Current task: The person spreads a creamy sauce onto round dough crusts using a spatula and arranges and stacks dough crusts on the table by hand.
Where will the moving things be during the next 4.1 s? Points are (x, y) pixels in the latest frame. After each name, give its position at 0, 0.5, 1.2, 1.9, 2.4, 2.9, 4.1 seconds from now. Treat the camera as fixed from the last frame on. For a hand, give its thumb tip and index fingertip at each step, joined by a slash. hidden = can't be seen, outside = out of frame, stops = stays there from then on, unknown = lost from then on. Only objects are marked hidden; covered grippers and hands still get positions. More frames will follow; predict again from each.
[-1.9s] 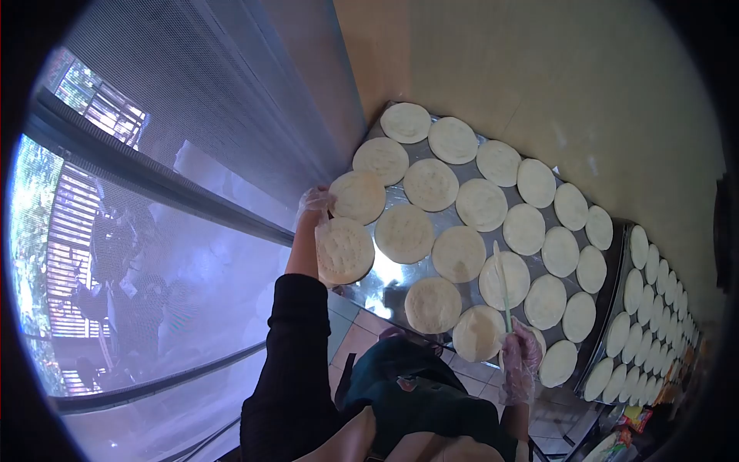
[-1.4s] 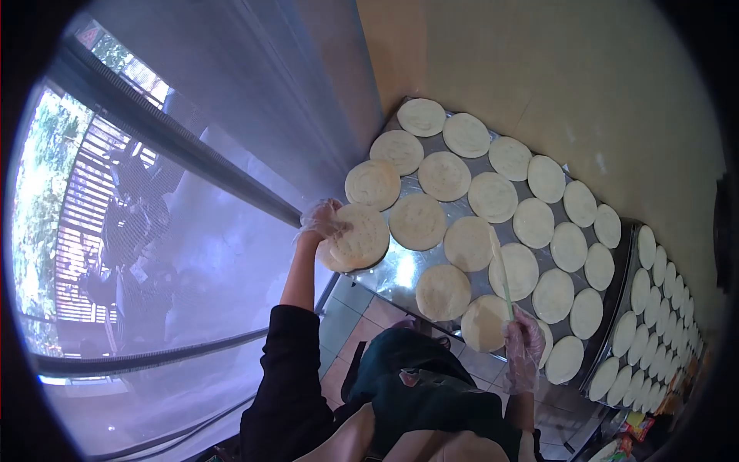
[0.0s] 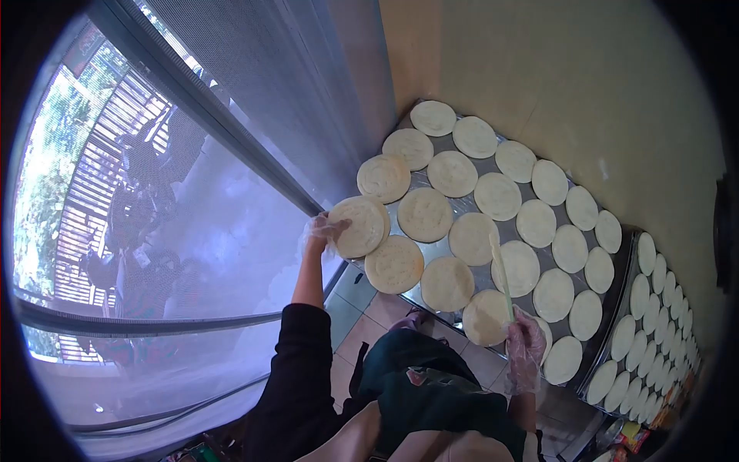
light green spatula: (502, 275) (501, 272) (536, 307) (515, 283) (515, 260) (535, 294) outside
small stack of round dough crusts: (357, 226) (356, 227) (332, 213) (385, 173) (368, 179) (419, 197) hidden
left hand: (347, 219)/(336, 215) (340, 217)/(343, 218) (307, 210)/(315, 204) (370, 151)/(371, 155) (352, 163)/(357, 170) (408, 173)/(396, 160) unknown
right hand: (509, 329)/(515, 312) (509, 327)/(513, 311) (531, 352)/(537, 339) (513, 331)/(521, 316) (511, 307)/(520, 293) (521, 339)/(531, 329) outside

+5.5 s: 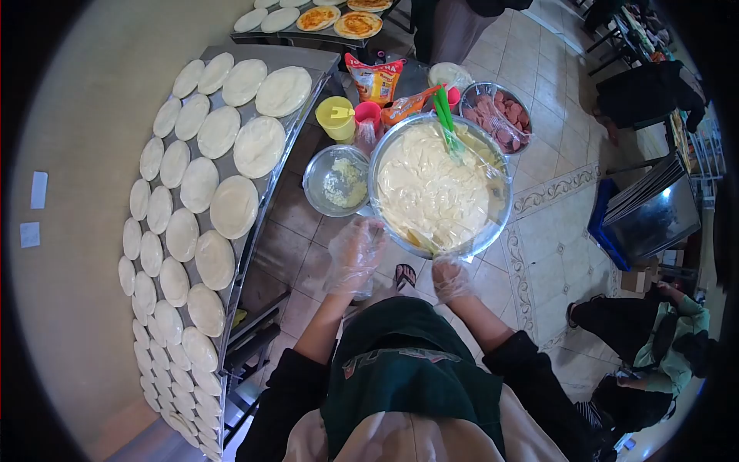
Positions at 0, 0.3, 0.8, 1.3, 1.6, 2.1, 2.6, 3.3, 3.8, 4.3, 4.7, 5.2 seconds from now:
light green spatula: (430, 248) (428, 248) (431, 248) (424, 252) (418, 248) (419, 248) (418, 248) (415, 251) (432, 264) hidden hidden hidden
left hand: (383, 235)/(376, 226) (403, 268)/(397, 263) (390, 268)/(384, 260) (438, 284)/(442, 270) (422, 270)/(422, 264) (422, 270)/(424, 264) (423, 274)/(424, 266) (430, 284)/(433, 269) (402, 314)/(398, 293) (245, 439)/(246, 434) (213, 430)/(223, 432) (215, 427)/(226, 433)
right hand: (433, 273)/(438, 268) (438, 280)/(440, 268) (442, 269)/(444, 259) (449, 271)/(443, 270) (454, 265)/(448, 263) (456, 261)/(449, 264) (466, 262)/(463, 260) (482, 266)/(474, 266) (442, 266)/(438, 264) (461, 224)/(452, 207) (371, 263)/(361, 247) (326, 259)/(313, 250)

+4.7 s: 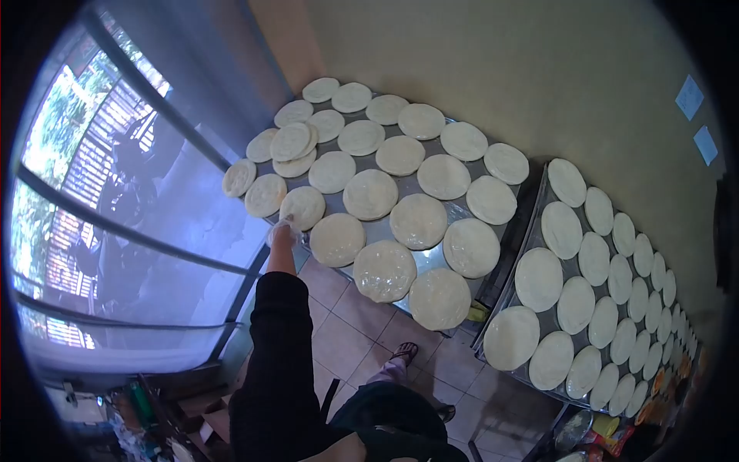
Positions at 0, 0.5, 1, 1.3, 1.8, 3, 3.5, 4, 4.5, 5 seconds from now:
round dough crust: (303, 208) (300, 210) (267, 198) (412, 305) outside outside outside outside (563, 460) (545, 460)
left hand: (292, 213)/(287, 224) (292, 208)/(280, 217) (259, 212)/(243, 197) (415, 280)/(410, 257) (549, 461)/outside (535, 450)/outside (547, 448)/(553, 460) (572, 453)/(579, 460) (566, 444)/(586, 446) (551, 441)/(572, 447)
right hand: outside/(541, 460) (538, 437)/(546, 426) outside outside outside outside outside outside outside outside

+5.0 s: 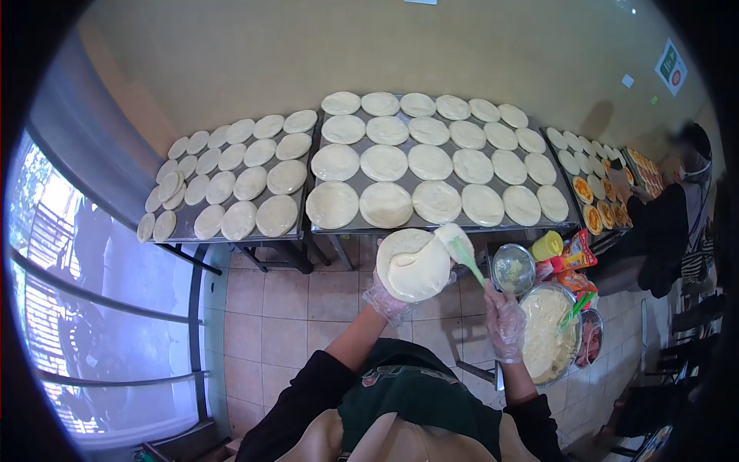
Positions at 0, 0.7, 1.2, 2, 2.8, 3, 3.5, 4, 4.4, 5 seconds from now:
light green spatula: (465, 254) (380, 243) (368, 234) (344, 266) (315, 269) (332, 242) (321, 225) (324, 244) (321, 267) (303, 248)
round dough crust: (413, 264) (360, 277) (343, 271) (303, 251) (288, 247) (279, 245) (276, 246) (274, 232) (290, 234) (314, 243)
left hand: (389, 239)/(435, 240) (337, 248)/(373, 245) (320, 240)/(357, 240) (285, 238)/(304, 223) (262, 231)/(282, 214) (282, 234)/(281, 210) (262, 234)/(276, 214) (266, 218)/(271, 200) (280, 222)/(291, 201) (284, 236)/(303, 217)
right hand: (494, 301)/(489, 283) (431, 283)/(412, 261) (408, 271)/(400, 254) (392, 303)/(372, 283) (367, 297)/(346, 280) (371, 286)/(352, 268) (355, 267)/(342, 247) (366, 277)/(358, 268) (380, 267)/(364, 256) (373, 220)/(331, 219)

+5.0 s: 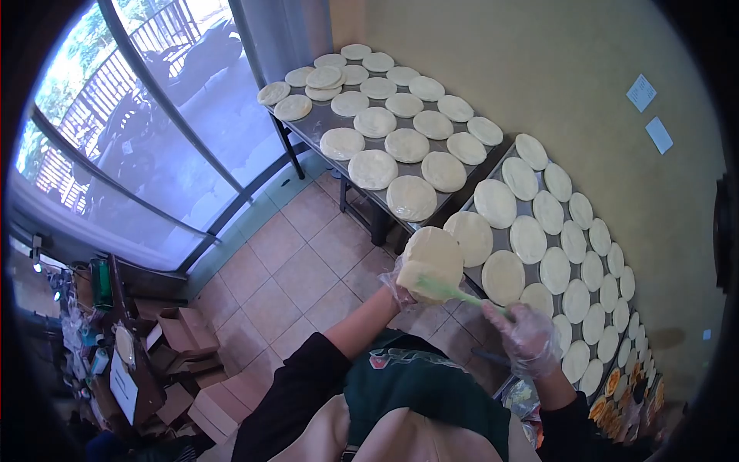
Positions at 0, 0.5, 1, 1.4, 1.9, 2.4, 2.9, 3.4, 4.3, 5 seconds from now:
light green spatula: (441, 289) (470, 231) (415, 198) (391, 122) (377, 115) (381, 114) (400, 129) (440, 158) outside (465, 459)
round dough crust: (432, 263) (427, 264) (380, 225) (293, 143) (315, 121) stops
round dough crust: (350, 104) (350, 104) (350, 104) (350, 104) (350, 104) (350, 104) (351, 106) (332, 101) (496, 417) (478, 417)
left hand: (418, 241)/(447, 240) (410, 235)/(447, 239) (389, 211)/(406, 200) (285, 133)/(303, 126) (287, 119)/(306, 117) (286, 110)/(289, 123) (345, 103)/(334, 105) (325, 102)/(328, 92) (520, 391)/(520, 416) (500, 396)/(495, 423)
right hand: (511, 321)/(491, 298) (510, 279)/(502, 257) (458, 232)/(450, 213) (411, 149)/(410, 137) (392, 135)/(392, 127) (395, 134)/(395, 126) (406, 150)/(409, 143) (436, 179)/(435, 178) outside outside

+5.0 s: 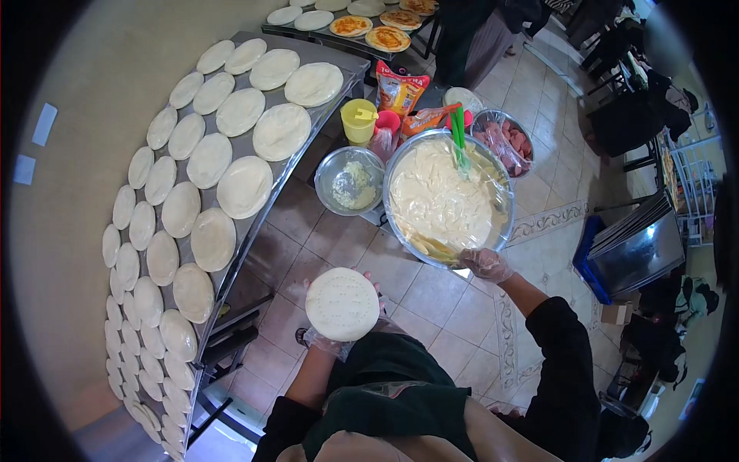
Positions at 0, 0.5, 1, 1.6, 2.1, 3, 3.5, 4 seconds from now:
light green spatula: (445, 252) (449, 253) (430, 258) (357, 304) (331, 292) (219, 336) (183, 321) (190, 356)
round dough crust: (342, 304) (354, 289) (371, 262) (332, 270) (274, 289) (231, 329) (223, 350) (225, 358)
left hand: (307, 281)/(355, 268) (321, 270)/(364, 259) (338, 244)/(374, 233) (312, 255)/(336, 240) (238, 290)/(260, 253) (191, 316)/(214, 289) (187, 336)/(210, 314) (187, 345)/(212, 323)
right hand: (459, 261)/(459, 258) (464, 261)/(461, 262) (454, 278)/(449, 274) (417, 321)/(407, 313) (395, 307)/(371, 301) (281, 332)/(246, 334) (236, 322)/(205, 321) (231, 343)/(203, 346)

